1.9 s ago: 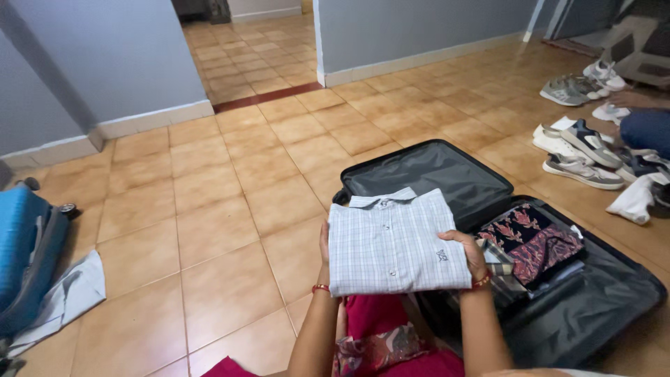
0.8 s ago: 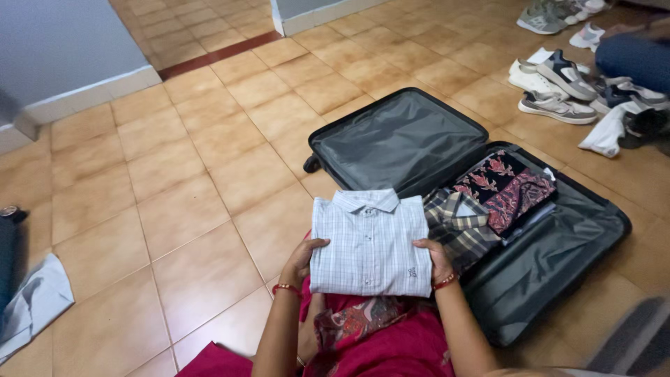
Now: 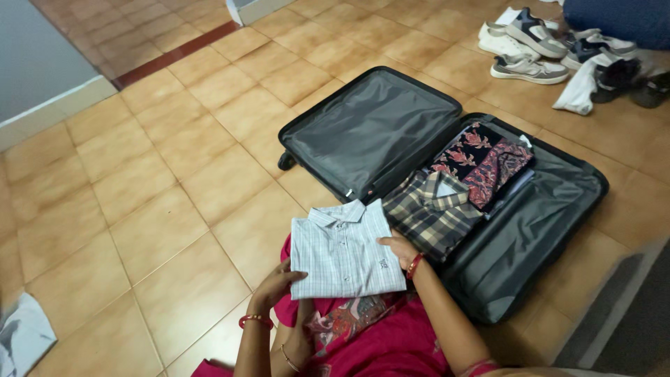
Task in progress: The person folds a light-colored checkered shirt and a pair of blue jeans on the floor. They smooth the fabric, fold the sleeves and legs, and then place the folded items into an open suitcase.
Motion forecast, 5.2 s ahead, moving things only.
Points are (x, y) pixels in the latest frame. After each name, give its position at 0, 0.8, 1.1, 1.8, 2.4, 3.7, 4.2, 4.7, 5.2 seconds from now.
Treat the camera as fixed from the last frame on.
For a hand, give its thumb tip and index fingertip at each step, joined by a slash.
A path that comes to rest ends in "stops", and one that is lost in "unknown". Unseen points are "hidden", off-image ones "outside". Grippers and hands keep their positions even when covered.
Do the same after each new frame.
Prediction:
light checkered shirt: (345, 251) (497, 208) (400, 218) (323, 220) (291, 263) (325, 271) (332, 267) (432, 218) (497, 246)
left hand: (305, 274)/(308, 258) (417, 185)/(417, 174) (377, 207)/(381, 203) (294, 228)/(298, 213) (255, 257)/(264, 233) (319, 242)/(302, 231) (314, 240)/(303, 228) (360, 228)/(351, 214) (490, 291)/(488, 270)
right hand: (377, 240)/(372, 228) (534, 241)/(540, 223) (424, 231)/(424, 215) (318, 235)/(313, 216) (276, 246)/(277, 216) (345, 231)/(329, 232) (328, 251)/(335, 228) (447, 213)/(443, 204) (504, 259)/(528, 256)

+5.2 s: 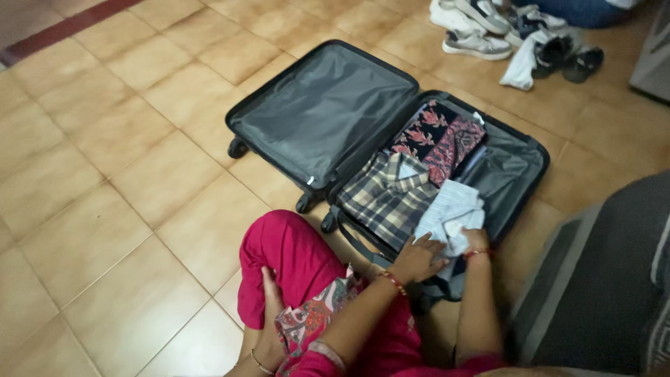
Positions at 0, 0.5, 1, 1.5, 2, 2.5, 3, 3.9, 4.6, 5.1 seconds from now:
light checkered shirt: (450, 220) (446, 226) (442, 227) (443, 231) (453, 226) (448, 221) (435, 218) (432, 214) (415, 216) (415, 216)
open black suitcase: (379, 145) (379, 145) (379, 145) (379, 145) (379, 145) (377, 143) (368, 139) (356, 129) stops
left hand: (446, 265)/(443, 244) (448, 285)/(442, 254) (449, 290)/(436, 263) (445, 290)/(433, 265) (448, 274)/(439, 257) (446, 268)/(439, 255) (427, 261)/(422, 244) (421, 250)/(415, 236) (167, 280)/(152, 271) (106, 299)/(89, 297)
right hand: (457, 231)/(477, 225) (457, 234)/(492, 218) (434, 199)/(452, 189) (434, 200)/(454, 189) (484, 206)/(524, 206) (466, 203)/(503, 199) (447, 208)/(489, 201) (415, 198)/(434, 183) (214, 216)/(218, 182) (211, 254)/(222, 210)

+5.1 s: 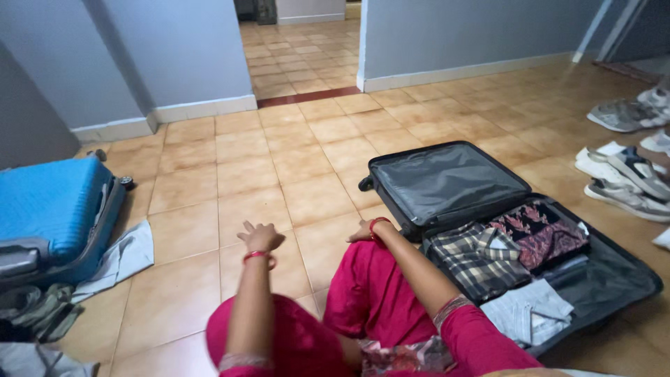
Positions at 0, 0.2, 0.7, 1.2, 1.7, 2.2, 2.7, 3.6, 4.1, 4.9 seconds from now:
blue jeans: hidden hidden outside outside outside outside (182, 158) (256, 210) (260, 209) (243, 203)
left hand: (284, 234)/(273, 229) (337, 215)/(326, 203) (279, 253)/(268, 247) (242, 295)/(232, 294) (157, 358)/(148, 364) outside (133, 163)/(131, 152) (253, 265)/(243, 262) (253, 280)/(229, 272) (209, 266)/(205, 261)
right hand: (349, 242)/(363, 221) (350, 243)/(369, 223) (349, 253)/(361, 248) (334, 265)/(340, 257) (313, 281)/(315, 271) (301, 288)/(302, 276) (313, 279)/(312, 270) (306, 276)/(306, 267) (304, 271)/(302, 260) (311, 260)/(310, 253)

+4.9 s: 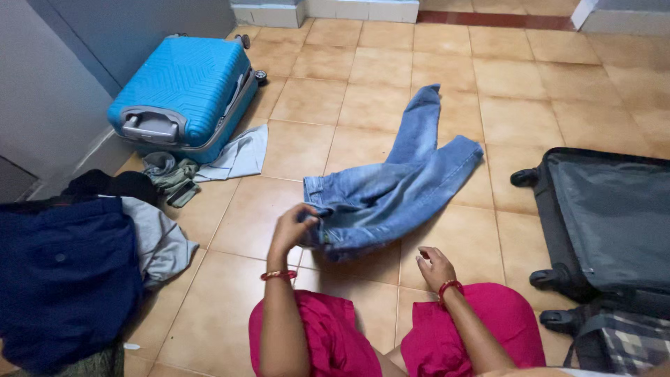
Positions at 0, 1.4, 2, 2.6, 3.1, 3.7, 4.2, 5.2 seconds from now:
blue jeans: (389, 194) (380, 198) (407, 206) (387, 221) (385, 217) (360, 206) (354, 205) (346, 198)
left hand: (315, 221)/(312, 214) (345, 246)/(333, 215) (349, 218)/(343, 218) (338, 252)/(339, 239) (380, 269)/(362, 247) (327, 247)/(306, 242) (370, 266)/(340, 246) (369, 229)/(342, 214)
right hand: (418, 258)/(420, 249) (495, 196)/(495, 192) (497, 217)/(494, 206) (456, 268)/(451, 264) (450, 251)/(444, 245) (448, 247)/(445, 228) (462, 231)/(468, 216) (487, 221)/(489, 215)

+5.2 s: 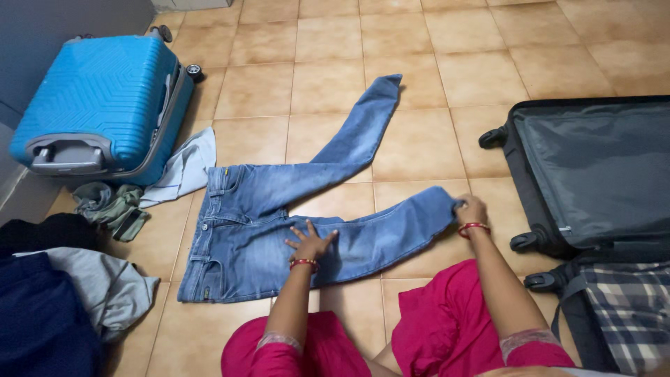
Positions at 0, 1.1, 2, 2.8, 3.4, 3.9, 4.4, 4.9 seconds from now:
blue jeans: (298, 215) (291, 231) (289, 228) (287, 230) (287, 228) (288, 230) (287, 233) (284, 237)
left hand: (338, 232)/(307, 220) (368, 256)/(372, 258) (367, 249)/(378, 254) (370, 259)/(357, 240) (366, 247)/(374, 252) (358, 241)/(367, 245) (379, 275)/(390, 253) (378, 268)/(373, 258)
right hand: (458, 200)/(459, 193) (397, 274)/(400, 272) (395, 263)/(394, 258) (391, 283)/(391, 275) (394, 275)/(394, 252) (408, 270)/(400, 244) (423, 256)/(423, 240) (413, 277)/(400, 261)

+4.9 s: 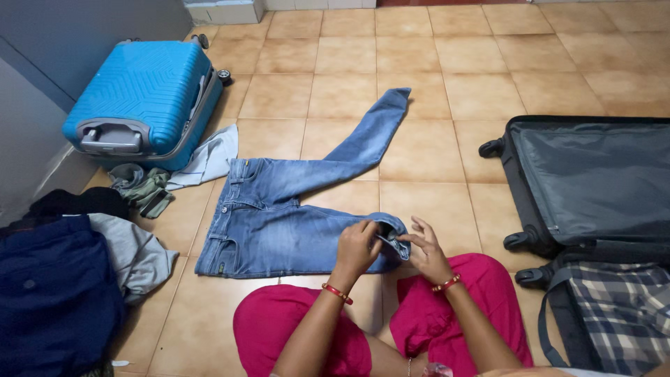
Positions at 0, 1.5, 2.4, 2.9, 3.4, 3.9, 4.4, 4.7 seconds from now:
blue jeans: (299, 203) (316, 209) (310, 212) (307, 211) (322, 210) (315, 201) (313, 196) (315, 215)
left hand: (379, 241)/(375, 231) (376, 288)/(364, 257) (356, 243)/(344, 223) (319, 223)/(306, 212) (311, 221)/(297, 214) (299, 219)/(279, 209) (297, 226)/(283, 212) (298, 229)/(283, 219)
right hand: (410, 255)/(399, 238) (517, 219)/(522, 214) (468, 239)/(476, 220) (350, 228)/(356, 213) (372, 224)/(380, 216) (314, 167)/(320, 157) (304, 158)/(307, 149) (326, 227)/(299, 230)

